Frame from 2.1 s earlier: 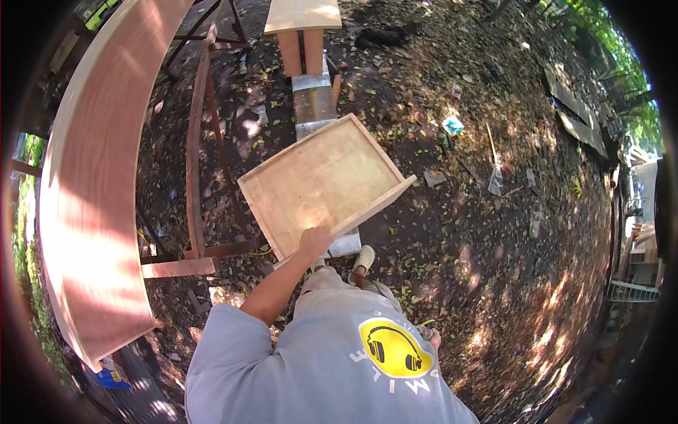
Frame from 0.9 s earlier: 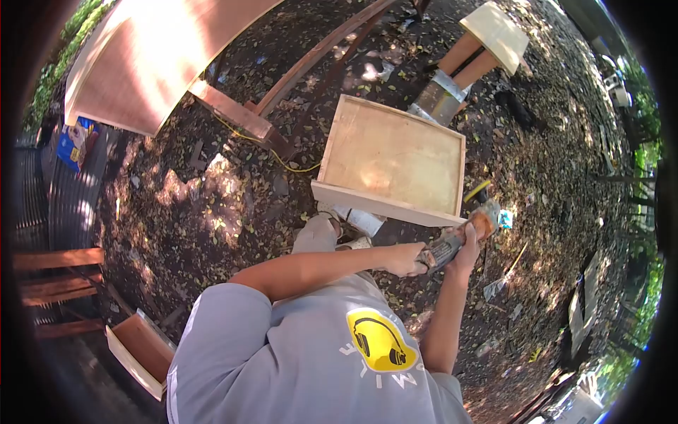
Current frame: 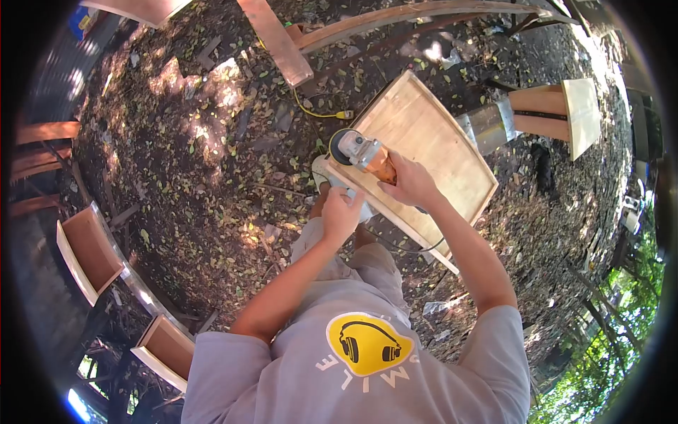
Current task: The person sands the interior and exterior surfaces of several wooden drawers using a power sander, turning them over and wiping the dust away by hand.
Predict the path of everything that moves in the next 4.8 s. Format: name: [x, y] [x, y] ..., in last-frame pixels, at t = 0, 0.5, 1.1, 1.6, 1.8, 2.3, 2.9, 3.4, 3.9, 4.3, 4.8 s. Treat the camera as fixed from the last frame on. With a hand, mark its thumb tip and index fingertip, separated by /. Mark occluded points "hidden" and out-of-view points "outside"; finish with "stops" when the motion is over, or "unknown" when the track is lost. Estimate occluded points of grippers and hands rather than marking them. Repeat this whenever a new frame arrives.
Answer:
light wooden drawer: [418, 159] [418, 159] [418, 159] [424, 177] [425, 179] [432, 184] [436, 184] [434, 182] [425, 168] stops
orange and grey power sander: [379, 164] [394, 165] [373, 231] [451, 295] [444, 282] [360, 184] [460, 273] [472, 277] [390, 194] [390, 161] [372, 168]
left hand: [358, 193]/[348, 192] [353, 203]/[355, 206] [299, 158]/[301, 159] [341, 166]/[332, 166] [337, 174]/[332, 161] [282, 191]/[277, 187] [351, 194]/[349, 180] [342, 185]/[347, 165] [286, 194]/[281, 181] [325, 183]/[320, 175] [334, 171]/[322, 172]
right hand: [383, 184]/[389, 152] [386, 186]/[404, 165] [361, 251]/[394, 233] [442, 297]/[454, 302] [434, 286]/[447, 286] [353, 200]/[374, 194] [452, 280]/[463, 276] [466, 286]/[470, 281] [388, 211]/[398, 200] [388, 185]/[402, 167] [383, 191]/[387, 158]

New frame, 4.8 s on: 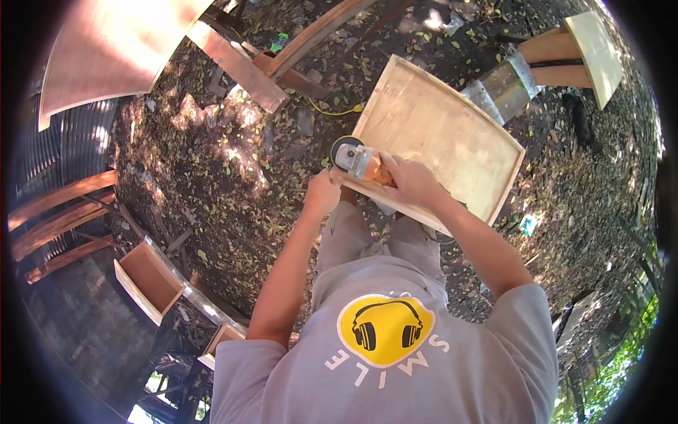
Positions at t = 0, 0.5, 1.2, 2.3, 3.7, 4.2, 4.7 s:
light wooden drawer: [436, 146] [434, 151] [437, 154] [434, 153] [444, 161] stops
orange and grey power sander: [373, 167] [397, 99] [452, 99] [435, 77] [541, 173] [522, 211] [506, 242]
left hand: [340, 177]/[331, 179] [344, 176]/[329, 170] [345, 181]/[330, 174] [345, 182]/[333, 175] [332, 176]/[328, 172] [347, 177]/[344, 178] [406, 198]/[392, 203]
right hand: [389, 188]/[386, 154] [405, 120]/[416, 96] [445, 114]/[464, 107] [428, 88]/[445, 85] [537, 186]/[547, 183] [519, 224]/[529, 215] [506, 255]/[515, 243]

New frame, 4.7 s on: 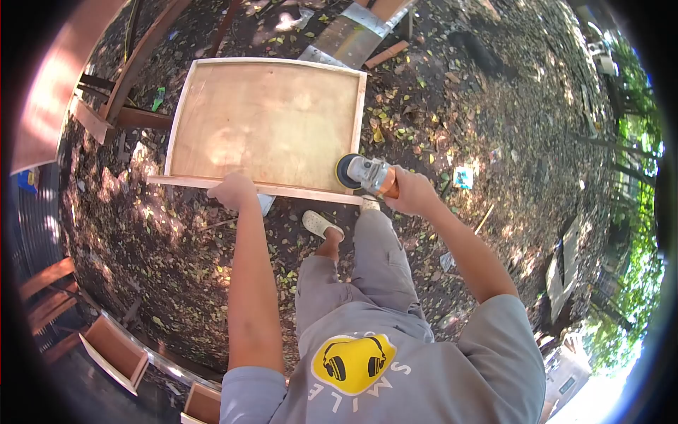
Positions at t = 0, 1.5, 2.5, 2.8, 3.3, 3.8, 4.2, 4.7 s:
light wooden drawer: [267, 129] [269, 136] [273, 136] [273, 133] [272, 133] [266, 134] [251, 136] [251, 131]
orange and grey power sander: [381, 180] [378, 175] [391, 171] [390, 185] [403, 86] [385, 78] [311, 56] [165, 120]
right hand: [390, 197]/[396, 176] [393, 185]/[387, 158] [399, 185]/[397, 157] [398, 198]/[395, 169] [401, 97]/[411, 87] [382, 90]/[396, 81] [309, 69]/[324, 56] [172, 126]/[175, 116]

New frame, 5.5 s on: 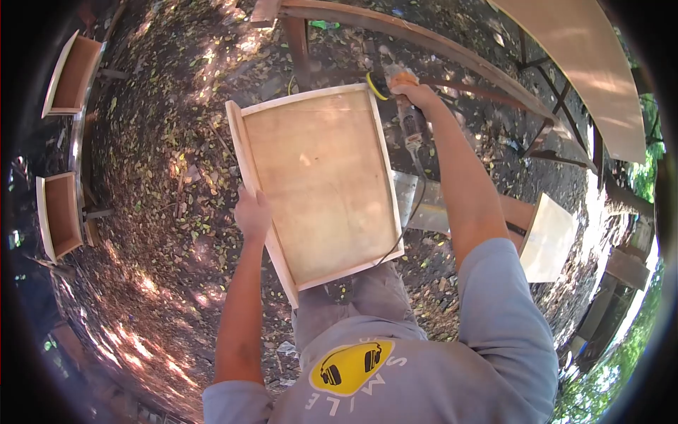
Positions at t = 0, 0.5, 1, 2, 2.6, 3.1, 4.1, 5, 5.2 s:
light wooden drawer: [316, 191] [319, 190] [321, 197] [303, 188] [320, 186] [308, 247] [355, 200] [358, 177] [355, 175]
orange and grey power sander: [403, 87] [417, 198] [420, 307] [378, 359] [330, 369] [303, 372] [300, 379] [333, 378] [339, 377]
left hand: [259, 193]/[245, 187] [258, 189]/[243, 183] [259, 187]/[248, 186] [241, 142]/[231, 120] [271, 248]/[273, 227] [330, 300]/[318, 259] [383, 162]/[380, 122] [350, 102]/[345, 82] [259, 105]/[240, 104]
right hand: [393, 89]/[396, 94] [408, 202]/[409, 206] [416, 305]/[415, 302] [369, 362]/[367, 364] [321, 375]/[320, 376] [298, 377]/[297, 378] [307, 379]/[305, 376] [326, 380]/[326, 376] [333, 377]/[333, 371]

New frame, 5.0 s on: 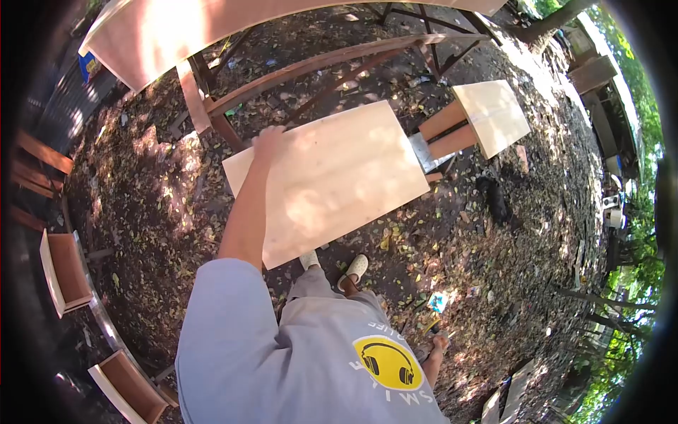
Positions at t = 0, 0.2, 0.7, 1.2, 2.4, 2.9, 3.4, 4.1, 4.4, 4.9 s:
light wooden drawer: [331, 178] [328, 178] [327, 179] [325, 204] [356, 216] [328, 221] [319, 218] [309, 214] [310, 218] [317, 241]
orange and grey power sander: [439, 334] [442, 329] [431, 312] [430, 318] [437, 329] [458, 296] [369, 188] [293, 140] [293, 149] [303, 229]
left hand: [290, 140]/[279, 132] [240, 181]/[227, 190] [268, 234]/[262, 243] [276, 272]/[273, 271] [317, 218]/[307, 210] [284, 243]/[280, 227] [281, 219]/[270, 212] [280, 212]/[271, 211] [279, 209]/[273, 211] [291, 306]/[284, 293]
right hand: [434, 340]/[433, 338] [437, 332]/[434, 330] [431, 311]/[432, 311] [427, 318]/[425, 319] [434, 330]/[431, 331] [454, 297]/[454, 298] [359, 195]/[374, 188] [290, 152]/[305, 143] [291, 162]/[304, 149] [314, 243]/[313, 221]

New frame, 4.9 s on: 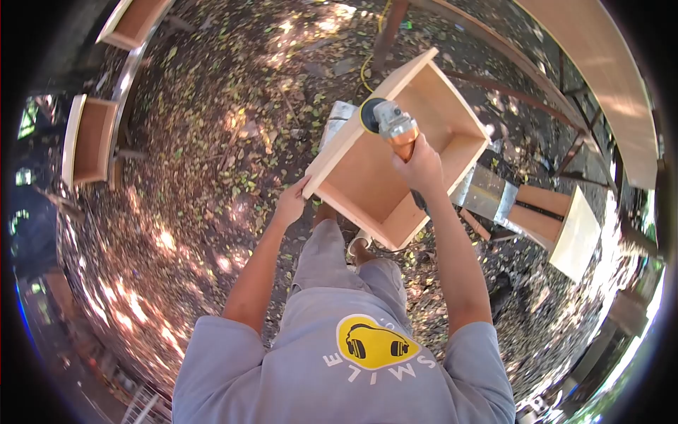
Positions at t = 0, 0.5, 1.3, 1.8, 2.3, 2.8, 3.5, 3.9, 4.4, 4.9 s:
light wooden drawer: [397, 159] [381, 167] [395, 135] [397, 123] [404, 135] [392, 141] [397, 140] [405, 153] stops
orange and grey power sander: [400, 136] [339, 214] [447, 77] [460, 74] [341, 193] [381, 109] [460, 69] [415, 128] [334, 217] [359, 255]
left hand: [301, 192]/[308, 175] [308, 193]/[310, 179] [309, 195]/[310, 176] [309, 193]/[310, 175] [306, 197]/[305, 182] [286, 210]/[287, 199] [309, 195]/[308, 183] [291, 198]/[291, 195] [270, 261]/[265, 263] [264, 231]/[266, 236]
right hand: [397, 156]/[414, 140] [344, 228]/[351, 201] [440, 92]/[457, 89] [452, 83]/[467, 81] [356, 209]/[362, 186] [398, 129]/[408, 114] [452, 65]/[453, 72] [399, 134]/[417, 123] [328, 235]/[344, 213] [360, 272]/[372, 253]

